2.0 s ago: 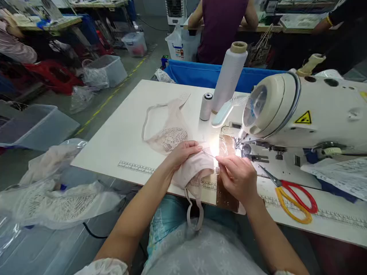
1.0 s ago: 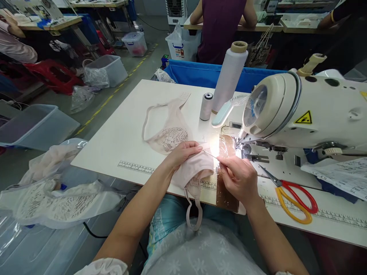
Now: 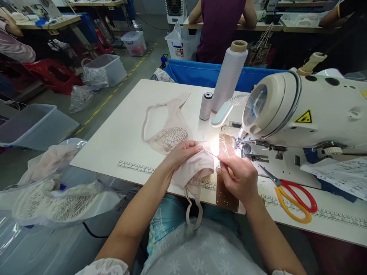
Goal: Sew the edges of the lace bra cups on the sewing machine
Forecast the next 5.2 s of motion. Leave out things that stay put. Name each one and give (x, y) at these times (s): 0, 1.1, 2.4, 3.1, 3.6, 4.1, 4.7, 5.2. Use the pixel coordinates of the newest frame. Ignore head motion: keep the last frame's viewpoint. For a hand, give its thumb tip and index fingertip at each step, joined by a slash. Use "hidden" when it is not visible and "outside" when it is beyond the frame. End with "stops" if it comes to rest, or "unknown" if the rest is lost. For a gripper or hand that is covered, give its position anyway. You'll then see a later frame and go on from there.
pale pink lace bra: (179, 149) (178, 149) (179, 149) (192, 146) stops
left hand: (204, 147)/(200, 154) (204, 147)/(201, 155) (204, 148)/(200, 154) (214, 135)/(211, 143) (213, 137)/(212, 143) stops
right hand: (223, 163)/(218, 160) (223, 164)/(216, 160) (218, 163)/(213, 158) (216, 168)/(211, 153) (218, 167)/(213, 152) stops

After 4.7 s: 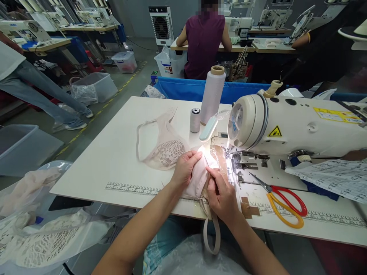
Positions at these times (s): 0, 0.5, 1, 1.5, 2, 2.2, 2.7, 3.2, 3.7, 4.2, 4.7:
wooden-handled awl: (210, 170) (210, 170) (210, 170) (217, 171) (221, 171) (223, 171) (222, 171) (225, 173) stops
left hand: (204, 152)/(203, 157) (204, 153)/(203, 158) (205, 153)/(203, 158) (207, 155)/(206, 159) (208, 158)/(205, 163) stops
right hand: (212, 182)/(205, 167) (213, 181)/(205, 167) (213, 181)/(205, 167) (218, 178)/(212, 168) (224, 176)/(218, 169) (222, 174)/(218, 169) (224, 174)/(217, 169) (226, 176)/(219, 169) stops

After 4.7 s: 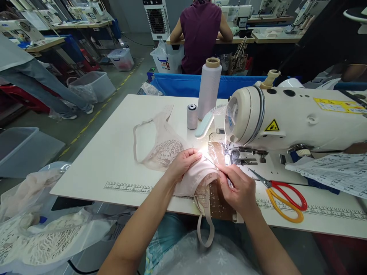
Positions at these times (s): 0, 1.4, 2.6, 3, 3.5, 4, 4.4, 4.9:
pale pink lace bra: (182, 162) (182, 162) (182, 163) (175, 168) (175, 167) stops
wooden-handled awl: (222, 170) (222, 171) (215, 171) (224, 163) (210, 163) (210, 161) (207, 161) (207, 162)
left hand: (203, 154)/(200, 160) (203, 154)/(200, 161) (203, 157)/(198, 164) (201, 163)/(191, 170) (201, 170)/(193, 175) (199, 167)/(192, 172) (194, 168)/(196, 170) (197, 169)/(190, 172)
right hand: (222, 173)/(216, 168) (221, 174)/(216, 168) (217, 174)/(209, 170) (224, 170)/(214, 163) (201, 173)/(220, 169) (203, 166)/(218, 168) (202, 167)/(215, 168) (200, 168)/(212, 171)

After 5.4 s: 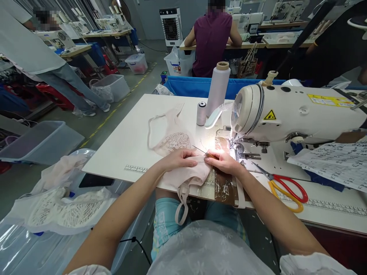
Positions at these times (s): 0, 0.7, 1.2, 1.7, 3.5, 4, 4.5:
pale pink lace bra: (180, 155) (180, 155) (174, 161) (173, 164) hidden hidden (49, 239)
wooden-handled awl: (209, 154) (209, 158) (207, 156) (199, 165) (257, 163) (277, 159) (281, 163)
left hand: (198, 164)/(198, 164) (199, 163)/(195, 166) (186, 190)/(187, 190) (184, 222)/(191, 211) unknown
right hand: (205, 159)/(213, 163) (203, 163)/(213, 164) (202, 160)/(196, 156) (192, 168)/(189, 166) (260, 168)/(255, 163) (277, 159)/(274, 154) (224, 166)/(223, 168)

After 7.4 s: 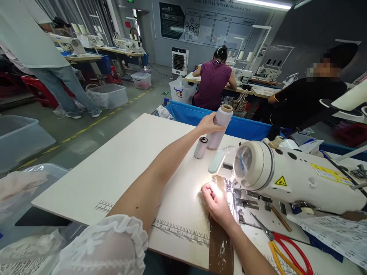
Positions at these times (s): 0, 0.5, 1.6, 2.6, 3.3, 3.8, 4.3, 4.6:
red and yellow scissors: (280, 248) (280, 248) (280, 248) (280, 248) (282, 247) (191, 246) (153, 193) (193, 229)
large white thread cone: (219, 127) (163, 130) (160, 145) stops
left hand: (224, 126)/(220, 115) (166, 128)/(166, 113) (166, 151)/(169, 147) (121, 197)/(121, 202) (112, 205)/(112, 208) (111, 197)/(114, 199) (116, 197)/(118, 200) (123, 198)/(125, 201)
right hand: (202, 187)/(203, 194) (200, 190)/(200, 194) (200, 191)/(198, 195) (196, 186)/(196, 189) (296, 271)/(292, 254) (186, 259)/(185, 270) (133, 191)/(151, 200) (187, 234)/(202, 235)

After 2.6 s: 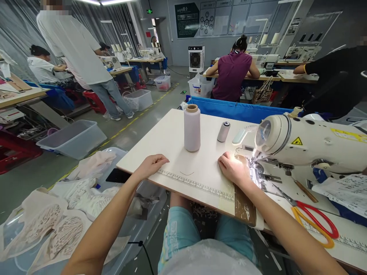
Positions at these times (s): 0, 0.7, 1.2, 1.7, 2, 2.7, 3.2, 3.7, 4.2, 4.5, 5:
red and yellow scissors: (306, 215) (305, 213) (221, 192) (189, 161) (220, 188) (303, 208) stops
left hand: (169, 161)/(167, 166) (165, 164)/(164, 168) (163, 160)/(163, 163) (165, 161)/(165, 165) (170, 162)/(170, 166) (212, 171)/(213, 172) (210, 176)/(213, 171) (216, 163)/(215, 163) (215, 160)/(213, 162) (213, 161)/(211, 164) (210, 162)/(209, 164)
right hand: (221, 161)/(221, 164) (317, 227)/(316, 218) (219, 192)/(217, 206) (176, 156)/(188, 166) (216, 189)/(228, 192) (240, 173)/(236, 174) (223, 161)/(222, 164) (224, 161)/(223, 163) (226, 162)/(220, 160) (224, 162)/(222, 161) (221, 160)/(221, 163)

